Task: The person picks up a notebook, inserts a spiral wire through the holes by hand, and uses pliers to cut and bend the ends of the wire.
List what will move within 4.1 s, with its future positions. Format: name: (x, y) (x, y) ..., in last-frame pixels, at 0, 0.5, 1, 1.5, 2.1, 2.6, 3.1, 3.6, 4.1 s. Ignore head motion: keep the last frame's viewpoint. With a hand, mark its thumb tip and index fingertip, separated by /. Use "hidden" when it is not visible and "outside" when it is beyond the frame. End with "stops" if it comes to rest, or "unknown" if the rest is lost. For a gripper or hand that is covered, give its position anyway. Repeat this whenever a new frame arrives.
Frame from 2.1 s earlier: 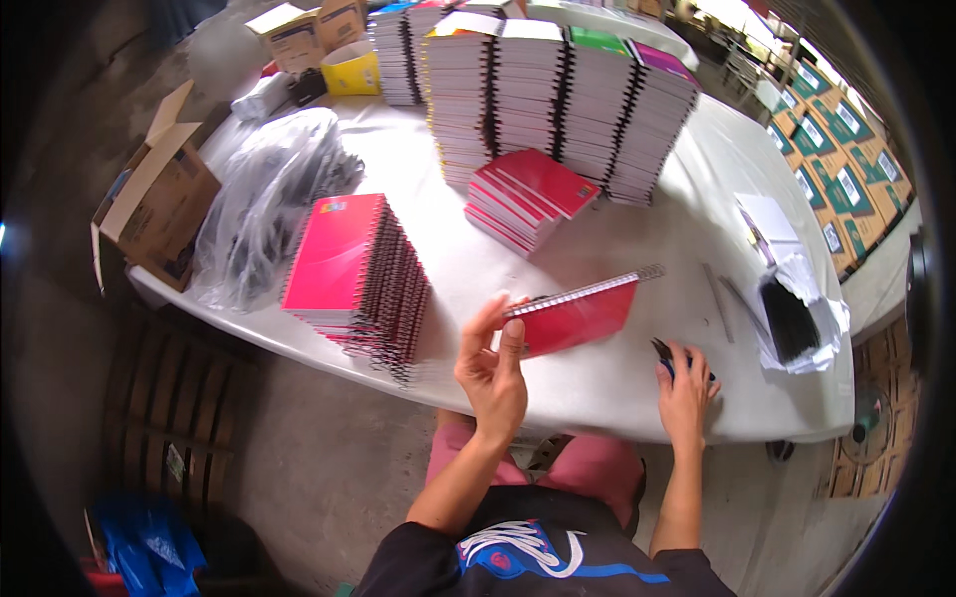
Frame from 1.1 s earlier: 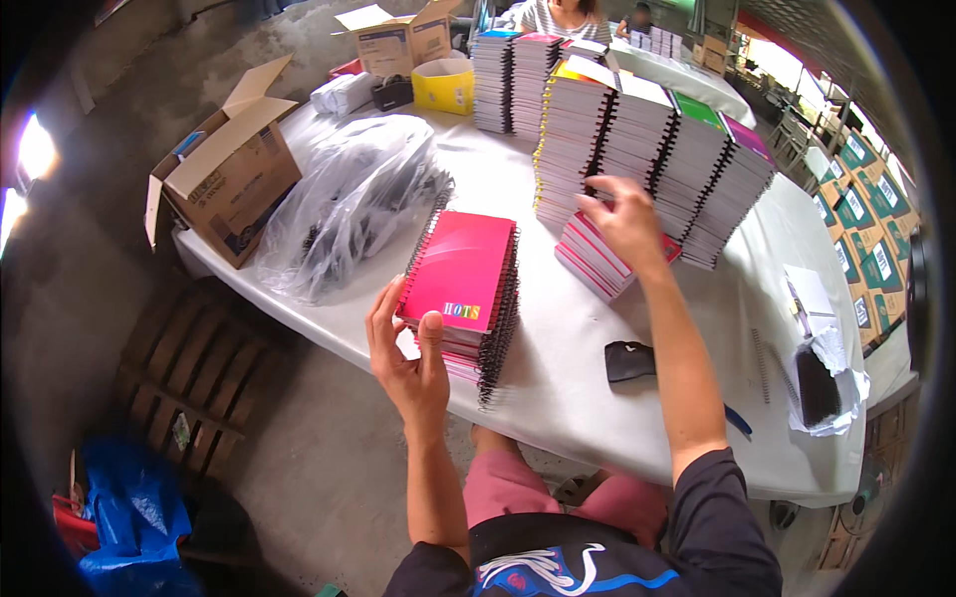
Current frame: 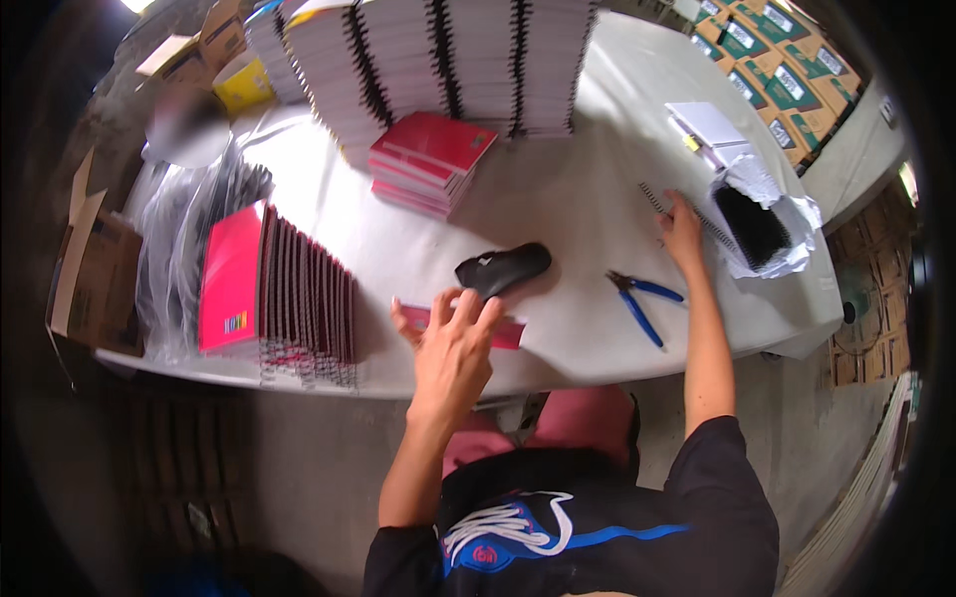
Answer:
red notebook: (463, 325) (459, 335) (460, 337) (460, 338) (472, 338) (463, 332) (478, 329) (480, 331) (482, 314)
black rubber pad: (503, 269) (503, 269) (503, 269) (503, 269) (592, 296) (536, 327) (484, 295) (484, 285) (494, 252)
black spiral wire: (662, 210) (560, 316) (549, 338) (552, 341) (552, 341) (567, 347) (519, 326) (502, 323) (490, 296)
left hand: (483, 336)/(493, 316) (518, 326)/(480, 319) (523, 331)/(484, 317) (517, 341)/(471, 319) (518, 342)/(470, 325) (508, 339)/(448, 315) (501, 335)/(418, 307) (503, 338)/(423, 302) (459, 314)/(396, 290)
right hand: (662, 219)/(664, 193) (556, 323)/(544, 307) (539, 331)/(524, 319) (544, 297)/(521, 276) (550, 329)/(534, 316) (525, 302)/(504, 297) (515, 302)/(476, 297) (489, 299)/(452, 294) (618, 318)/(629, 277)

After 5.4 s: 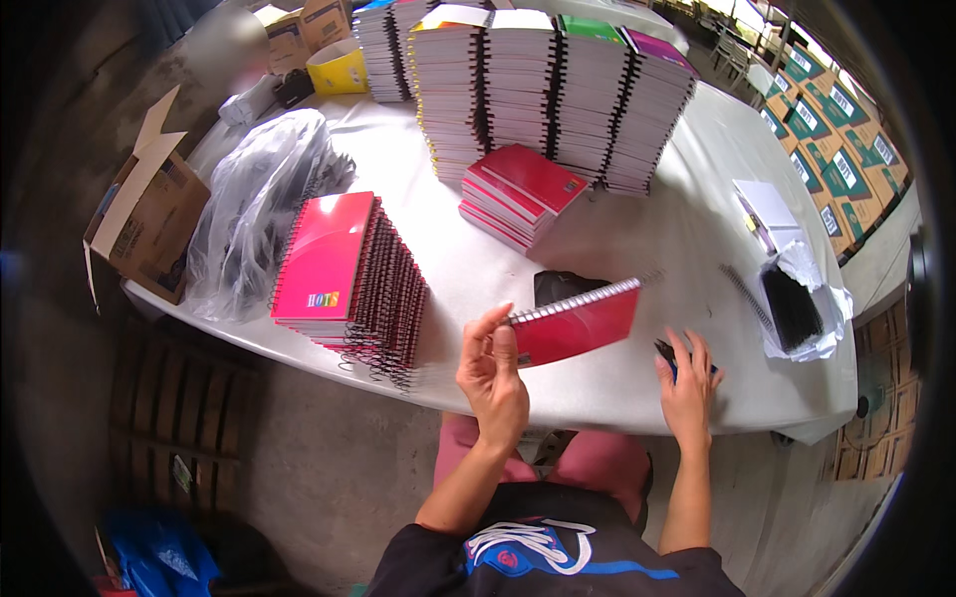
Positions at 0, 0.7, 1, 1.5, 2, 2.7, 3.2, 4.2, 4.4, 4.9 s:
red notebook: (572, 325) (451, 100) (254, 226) (324, 248) stops
red notebook: (533, 176) (533, 176) (533, 176) (533, 176) (540, 173) (568, 292) (543, 357) (539, 357) (549, 358) (549, 347)
black spiral wire: (572, 301) (481, 280) (437, 271) (364, 256) stops
black spiral wire: hidden hidden hidden hidden hidden hidden hidden (702, 292) (715, 329) (637, 357)
black spiral wire: hidden hidden hidden hidden hidden hidden hidden (740, 295) (737, 299) (727, 314)
left hand: (512, 331)/(499, 307) (310, 327)/(259, 303) (337, 318)/(270, 290) (325, 291)/(288, 262) (255, 377)/(217, 354) (545, 305)/(541, 282) (591, 384)/(558, 348) (584, 369)/(560, 350) (593, 367)/(568, 349) (596, 363)/(570, 340)
right hand: (656, 358)/(667, 330) (462, 33)/(439, 31) (287, 272)/(227, 250) (351, 197)/(349, 168) (548, 175)/(560, 162) (572, 328)/(594, 265) (749, 312)/(764, 289) (690, 297)/(695, 272) (698, 283)/(695, 265) (616, 357)/(605, 342)

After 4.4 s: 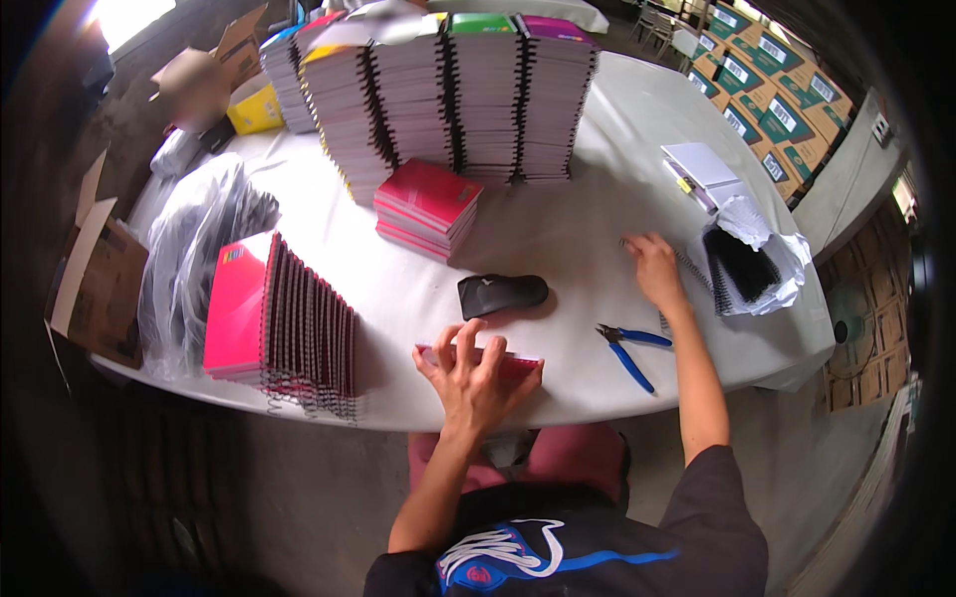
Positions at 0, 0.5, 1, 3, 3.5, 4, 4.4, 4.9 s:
red notebook: (481, 366) (479, 355) (479, 358) (486, 358) (476, 350) (476, 328) stops
blue-handled pliers: (627, 348) (627, 348) (627, 348) (627, 348) (627, 348) (510, 368) (515, 401) (597, 343)
black rubber pad: (502, 294) (502, 294) (502, 294) (481, 318) (466, 308) stops
black spiral wire: (657, 298) (570, 349) (559, 355) (513, 355) (487, 331) (490, 314) (499, 318) (478, 304)
black spiral wire: (672, 267) (661, 288) stops
left hand: (531, 365)/(499, 353) (533, 360)/(499, 344) (524, 363)/(487, 339) (513, 369)/(428, 329) (448, 341)/(416, 323) (475, 346)/(394, 319) (475, 354)/(414, 335) (420, 342)/(368, 316)
right hand: (630, 255)/(624, 238) (548, 352)/(532, 341) (541, 361)/(535, 342) (502, 327)/(473, 317) (605, 344)/(612, 304) (512, 398)/(503, 357) (530, 384)/(493, 375) (581, 348)/(589, 312)

